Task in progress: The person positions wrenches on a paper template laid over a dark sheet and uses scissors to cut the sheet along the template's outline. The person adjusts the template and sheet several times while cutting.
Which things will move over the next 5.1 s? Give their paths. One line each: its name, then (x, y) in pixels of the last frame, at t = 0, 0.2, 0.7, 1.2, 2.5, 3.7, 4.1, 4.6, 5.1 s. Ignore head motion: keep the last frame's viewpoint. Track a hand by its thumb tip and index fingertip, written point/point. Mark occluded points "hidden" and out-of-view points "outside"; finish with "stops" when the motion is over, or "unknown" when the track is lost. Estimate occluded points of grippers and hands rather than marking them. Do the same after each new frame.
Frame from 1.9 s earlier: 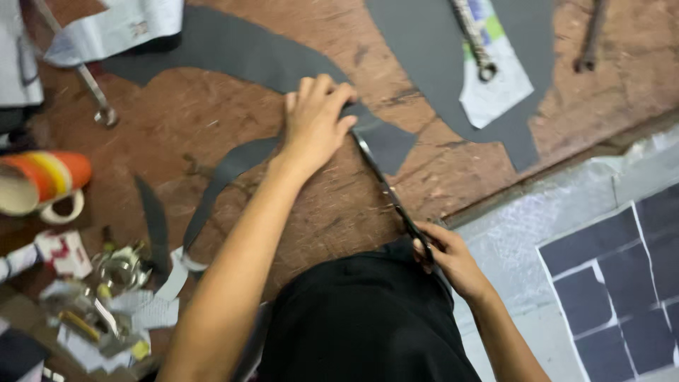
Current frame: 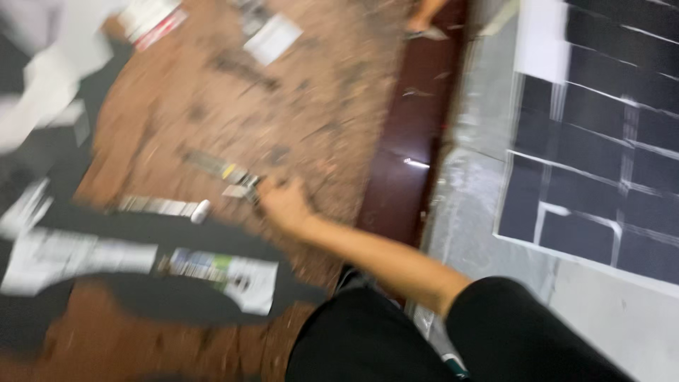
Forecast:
black-handled scissors: (236, 177) (246, 162) (230, 164) stops
white chalk stick: (234, 191) (234, 191) (234, 191) (234, 191) outside outside outside outside outside
right hand: (263, 203)/(268, 184) (277, 185)/(281, 171) (245, 217)/(237, 201) (246, 207)/(238, 198) outside outside outside outside outside

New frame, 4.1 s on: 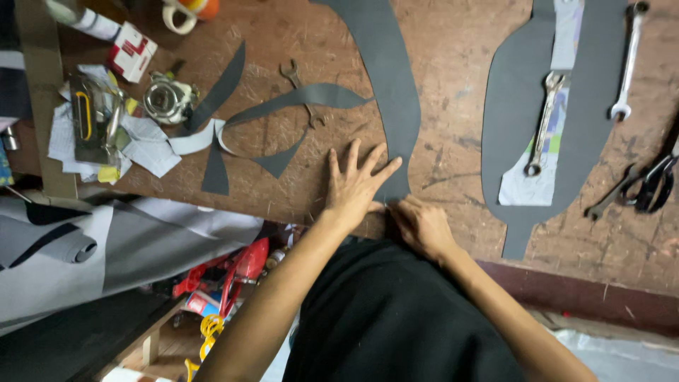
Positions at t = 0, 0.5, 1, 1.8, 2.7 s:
white chalk stick: (388, 208) (386, 206) (399, 192) (401, 205) (451, 219)
left hand: (381, 212)/(399, 159) (381, 213)/(401, 160) (383, 213)/(401, 160) (386, 214)/(405, 155) (396, 210)/(409, 147)
right hand: (394, 211)/(392, 204) (402, 214)/(395, 200) (401, 199)/(401, 194) (408, 209)/(408, 204) (457, 226)/(455, 219)

